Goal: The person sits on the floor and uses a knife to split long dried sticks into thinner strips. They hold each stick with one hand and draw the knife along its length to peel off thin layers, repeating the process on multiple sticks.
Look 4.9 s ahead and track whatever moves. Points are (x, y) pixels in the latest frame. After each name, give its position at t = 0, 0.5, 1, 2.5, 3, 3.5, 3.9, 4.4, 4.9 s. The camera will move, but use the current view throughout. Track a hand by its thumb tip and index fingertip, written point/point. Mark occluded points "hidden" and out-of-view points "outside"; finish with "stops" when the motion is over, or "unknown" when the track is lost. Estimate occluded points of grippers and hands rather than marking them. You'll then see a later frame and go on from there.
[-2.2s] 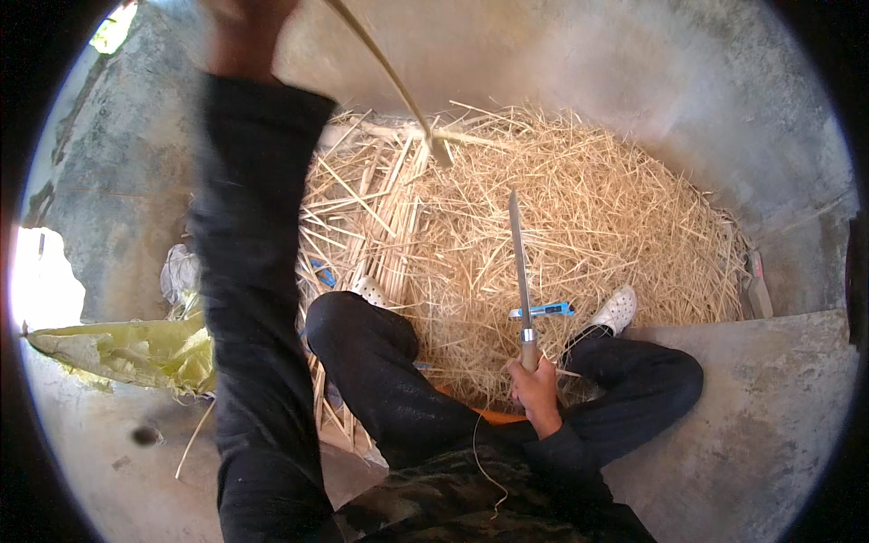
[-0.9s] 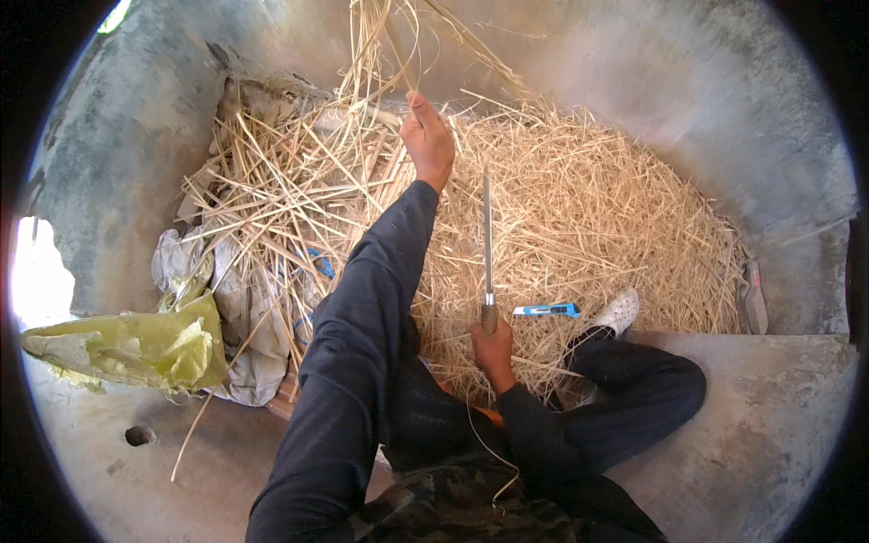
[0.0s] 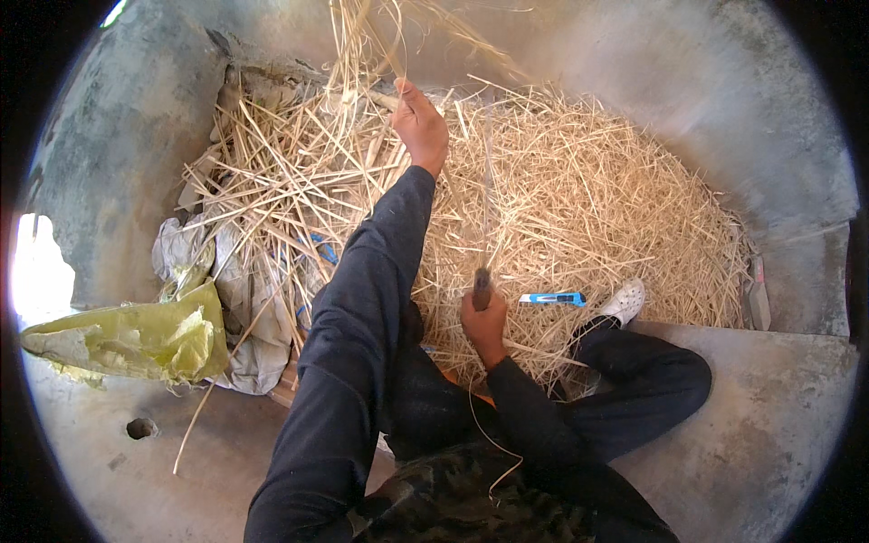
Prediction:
long knife with wooden handle: (485, 233) (479, 239) (479, 287) (469, 274) (490, 257) (470, 267) (476, 242) (466, 260) (475, 250)
long dried stick with frayed strips: (403, 84) (394, 81) (384, 84) (440, 63) (449, 61) (453, 67) (416, 65) (398, 70) (410, 67)
left hand: (401, 83)/(422, 117) (394, 84)/(416, 119) (384, 85)/(414, 112) (442, 59)/(450, 61) (462, 36)/(469, 57) (460, 50)/(462, 50) (413, 40)/(426, 40) (391, 53)/(403, 49) (404, 38)/(420, 37)
right hand: (465, 295)/(470, 297) (480, 307)/(486, 313) (472, 315)/(474, 320) (464, 310)/(470, 313) (486, 294)/(490, 298) (468, 300)/(475, 305) (470, 281)/(472, 284) (459, 301)/(460, 305) (463, 288)/(468, 285)

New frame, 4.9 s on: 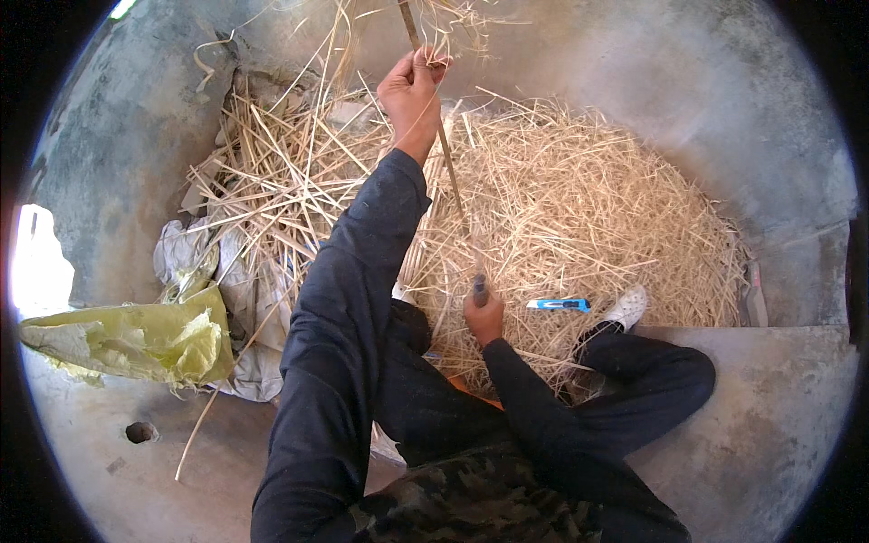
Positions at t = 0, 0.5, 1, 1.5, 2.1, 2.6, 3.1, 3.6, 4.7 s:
long knife with wooden handle: (479, 258) (502, 234) (473, 265) (481, 261) (468, 230) (483, 282) (468, 282) (496, 223) (472, 280)
long dried stick with frayed strips: (426, 79) (409, 73) (414, 73) (409, 76) (410, 81) (395, 74) (418, 73) (398, 82) (391, 78)
left hand: (423, 51)/(436, 51) (414, 55)/(427, 62) (420, 54)/(429, 63) (414, 60)/(419, 62) (412, 63)/(418, 59) (393, 64)/(408, 71) (413, 53)/(428, 79) (390, 63)/(408, 88) (389, 63)/(404, 83)
right hand: (469, 296)/(473, 292) (478, 285)/(483, 288) (468, 312)/(467, 315) (466, 296)/(471, 295) (464, 303)/(470, 306) (482, 309)/(483, 312) (471, 307)/(474, 314) (468, 287)/(474, 289) (469, 323)/(468, 326)

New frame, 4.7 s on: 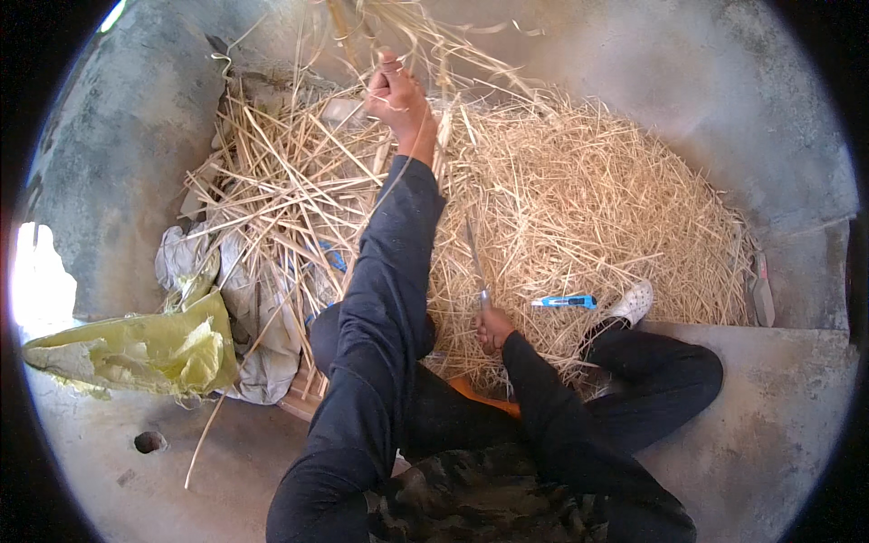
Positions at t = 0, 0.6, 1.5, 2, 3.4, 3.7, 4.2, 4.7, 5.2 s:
long knife with wooden handle: (479, 278) (476, 296) (493, 229) (510, 305) (481, 278) (459, 272) (465, 270) (462, 275) (476, 277)
long dried stick with frayed strips: (387, 76) (377, 85) (359, 89) (358, 79) (392, 81) (406, 80) (401, 81) (374, 95) (387, 94)
left hand: (384, 60)/(402, 81) (367, 68)/(384, 85) (330, 52)/(360, 84) (322, 53)/(357, 77) (395, 72)/(409, 95) (409, 58)/(420, 98) (394, 71)/(418, 103) (339, 83)/(361, 102) (389, 85)/(369, 72)
right hand: (477, 323)/(476, 325) (475, 328)/(484, 322) (481, 312)/(487, 311) (499, 339)/(501, 341) (472, 322)/(474, 328) (444, 309)/(447, 314) (461, 308)/(464, 312) (456, 314)/(461, 318) (474, 308)/(479, 310)

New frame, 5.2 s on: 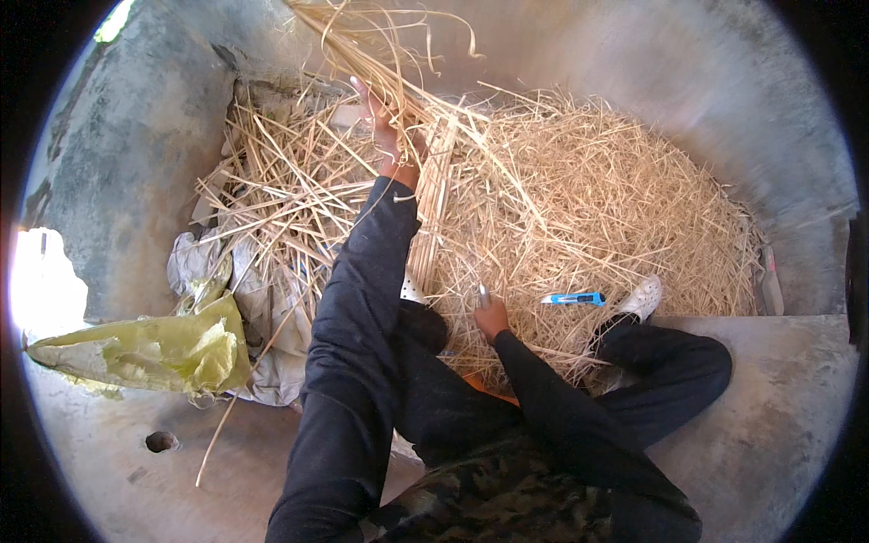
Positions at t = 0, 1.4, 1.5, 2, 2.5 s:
long knife with wooden handle: (481, 276) (466, 258) (481, 277) (483, 288) (471, 293)
long dried stick with frayed strips: (386, 100) (359, 112) (358, 101) (365, 105) (356, 117)
left hand: (387, 91)/(368, 80) (350, 89)/(369, 105) (356, 92)/(354, 78) (339, 103)/(359, 104) (337, 105)/(358, 108)

